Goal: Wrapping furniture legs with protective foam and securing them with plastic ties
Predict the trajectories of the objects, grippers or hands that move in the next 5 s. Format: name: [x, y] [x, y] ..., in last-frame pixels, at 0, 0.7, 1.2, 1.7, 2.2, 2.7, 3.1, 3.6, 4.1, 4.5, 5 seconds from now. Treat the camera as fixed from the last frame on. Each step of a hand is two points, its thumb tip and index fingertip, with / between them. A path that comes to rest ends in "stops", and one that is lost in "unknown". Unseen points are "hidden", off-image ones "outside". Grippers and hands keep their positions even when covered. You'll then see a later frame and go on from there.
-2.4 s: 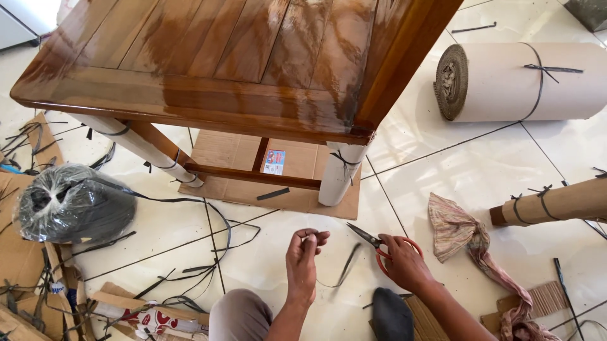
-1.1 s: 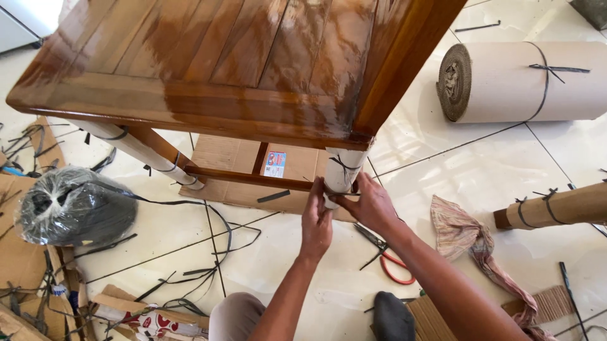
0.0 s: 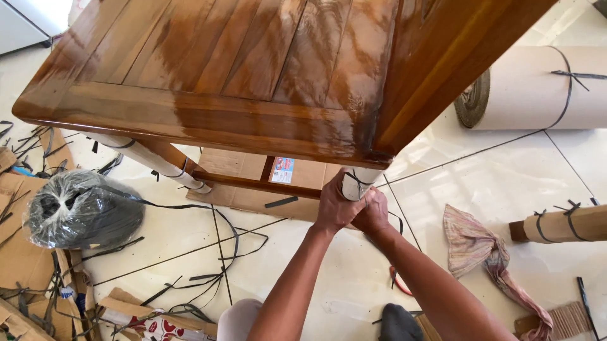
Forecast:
short black plastic tie: [397, 221] [393, 230] [397, 231] [400, 245] [363, 195] [421, 215] [365, 198] [361, 202] [353, 209] [344, 215] [342, 217]
left hand: [379, 195]/[366, 180] [370, 208]/[348, 174] [363, 202]/[344, 190] [361, 198]/[345, 190] [362, 198]/[342, 190] [365, 200]/[342, 171] [364, 202]/[342, 165] [359, 207]/[343, 186] [336, 208]/[336, 191] [336, 198]/[335, 198] [336, 219]/[339, 219]
right hand: [344, 198]/[349, 190] [343, 205]/[350, 189] [354, 202]/[351, 186] [412, 223]/[427, 223] [369, 193]/[363, 184] [365, 187]/[360, 194] [362, 187]/[360, 194] [361, 194]/[358, 191] [355, 222]/[353, 219] [349, 226]/[345, 221] [349, 238]/[342, 221]

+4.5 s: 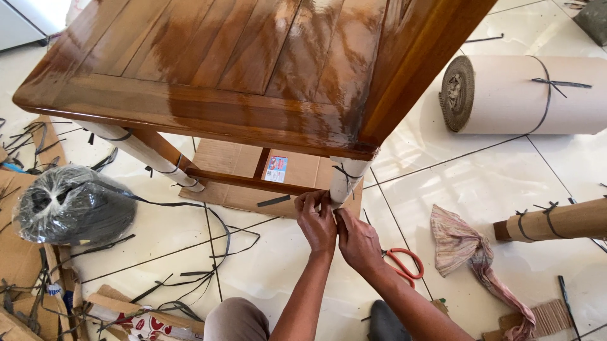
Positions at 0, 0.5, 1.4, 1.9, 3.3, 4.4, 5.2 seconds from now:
short black plastic tie: [335, 211] [332, 213] [334, 221] [334, 225] [335, 210] stops
left hand: [327, 195]/[326, 195] [326, 215]/[329, 215] [331, 231]/[335, 228] [331, 240]/[332, 229] [333, 211]/[337, 214] [330, 214]/[327, 219] [331, 221]/[341, 220]
right hand: [339, 221]/[336, 217] [339, 233]/[333, 216] [335, 215]/[339, 210] [333, 232]/[338, 235] [341, 215]/[343, 219] [337, 221]/[335, 224] [335, 223]/[338, 227]

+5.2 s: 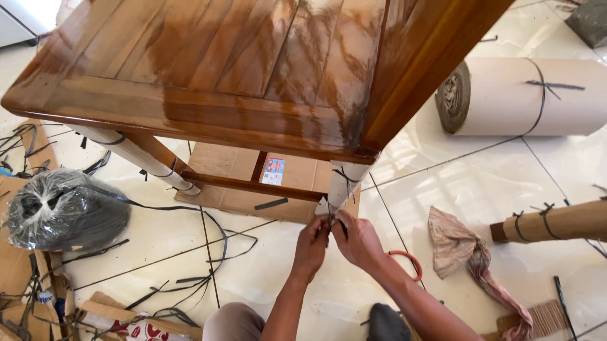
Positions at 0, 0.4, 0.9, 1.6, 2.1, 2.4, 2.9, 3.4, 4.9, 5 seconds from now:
short black plastic tie: [331, 216] [332, 210] [344, 207] [339, 205] [344, 208] [342, 208] [332, 205] stops
left hand: [329, 222]/[339, 221] [310, 213]/[313, 214] [308, 194]/[317, 204] [316, 175]/[318, 184] [307, 182]/[312, 190] [316, 213]/[321, 217] [313, 204]/[324, 204] [333, 205]/[335, 208] [331, 210]/[333, 203] [333, 211]/[335, 204]
right hand: [333, 224]/[336, 228] [349, 216]/[346, 212] [354, 211]/[356, 216] [345, 208]/[339, 212] [352, 214]/[345, 213] [347, 210]/[344, 210] [338, 210]/[336, 207] stops

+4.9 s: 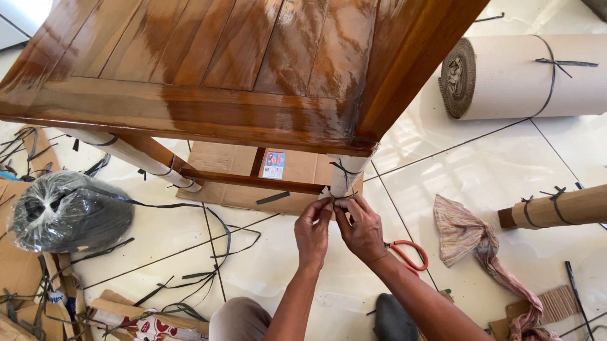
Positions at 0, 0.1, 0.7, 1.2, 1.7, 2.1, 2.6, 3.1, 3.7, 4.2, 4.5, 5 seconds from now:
red-handled scissors: [397, 249] [397, 249] [397, 249] [397, 249] [397, 249] [397, 249] [397, 249] [382, 246] [365, 247] [344, 235] [345, 233] [358, 241]
short black plastic tie: [334, 200] [334, 200] [333, 201] [337, 207] [337, 208] [338, 215] [338, 218] [329, 220] [325, 222] [323, 225] [324, 226] [320, 249]
left hand: [329, 208]/[331, 200] [331, 209]/[333, 202] [330, 202]/[329, 203] [324, 193]/[326, 192] [324, 191]/[325, 193] [326, 192]/[324, 190] [336, 220]/[338, 226] [328, 235]/[330, 228] [322, 232]/[324, 229] [320, 231]/[324, 230] [321, 231]/[325, 231] [319, 237]/[321, 233]
right hand: [337, 207]/[334, 206] [336, 207]/[334, 206] [336, 210]/[336, 208] [350, 219]/[344, 217] [350, 229]/[339, 222] [348, 236]/[344, 232] [347, 257]/[341, 248] [383, 259]/[393, 243] [377, 261]/[375, 254] [353, 249]/[356, 240] [351, 245]/[357, 238] [359, 255]/[372, 247]

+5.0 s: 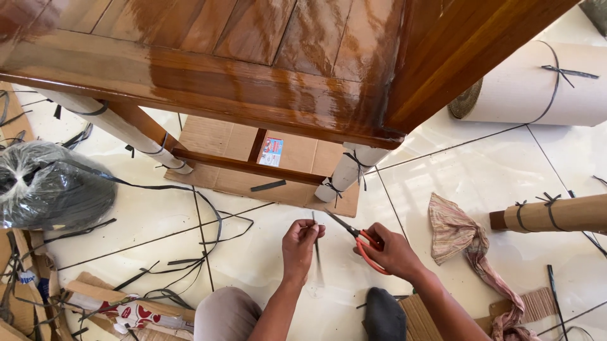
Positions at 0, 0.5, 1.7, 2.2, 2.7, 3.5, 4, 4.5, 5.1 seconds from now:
short black plastic tie: [316, 242] [340, 243] [372, 225] [368, 228] [370, 221] [355, 235] [346, 252] [344, 270] [335, 273]
left hand: [316, 229]/[318, 225] [325, 235]/[323, 232] [337, 181]/[312, 171] [337, 184]/[329, 175] [337, 187]/[333, 174] [334, 195]/[331, 179] [276, 244]/[272, 231] [273, 250]/[250, 239] [229, 268]/[214, 245]
right hand: [355, 249]/[368, 242] [361, 237]/[363, 234] [376, 245]/[370, 248] [374, 247]/[370, 251] [372, 241]/[363, 237] [370, 250]/[361, 247] [373, 253]/[370, 250] stops

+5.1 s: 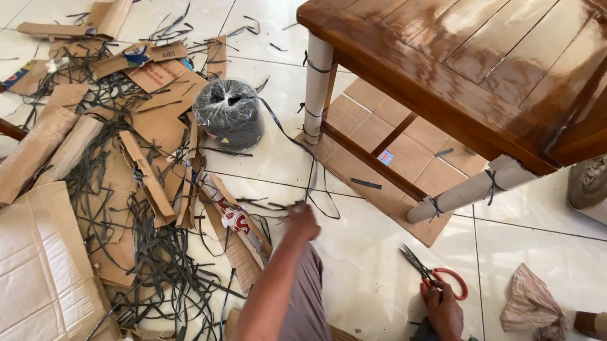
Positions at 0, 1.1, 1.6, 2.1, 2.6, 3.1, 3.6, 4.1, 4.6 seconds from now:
short black plastic tie: [417, 261] [363, 251] [284, 304] stops
long black plastic tie: hidden hidden hidden [191, 323] [216, 319] [261, 280] [336, 263] [358, 242] [382, 253]
left hand: [310, 230]/[306, 208] [252, 279]/[253, 271] [205, 315]/[204, 311] [193, 333]/[193, 335] [240, 330]/[237, 324] [320, 311]/[313, 289] [323, 303]/[323, 287] [319, 306]/[320, 302] [335, 323]/[338, 318]
right hand: [434, 289]/[435, 286] [402, 247]/[401, 250] [354, 258]/[346, 236] [343, 269]/[334, 253] [329, 277]/[317, 259] [307, 292]/[286, 279] [347, 235]/[354, 232] [399, 193]/[400, 184] [434, 189]/[434, 171]

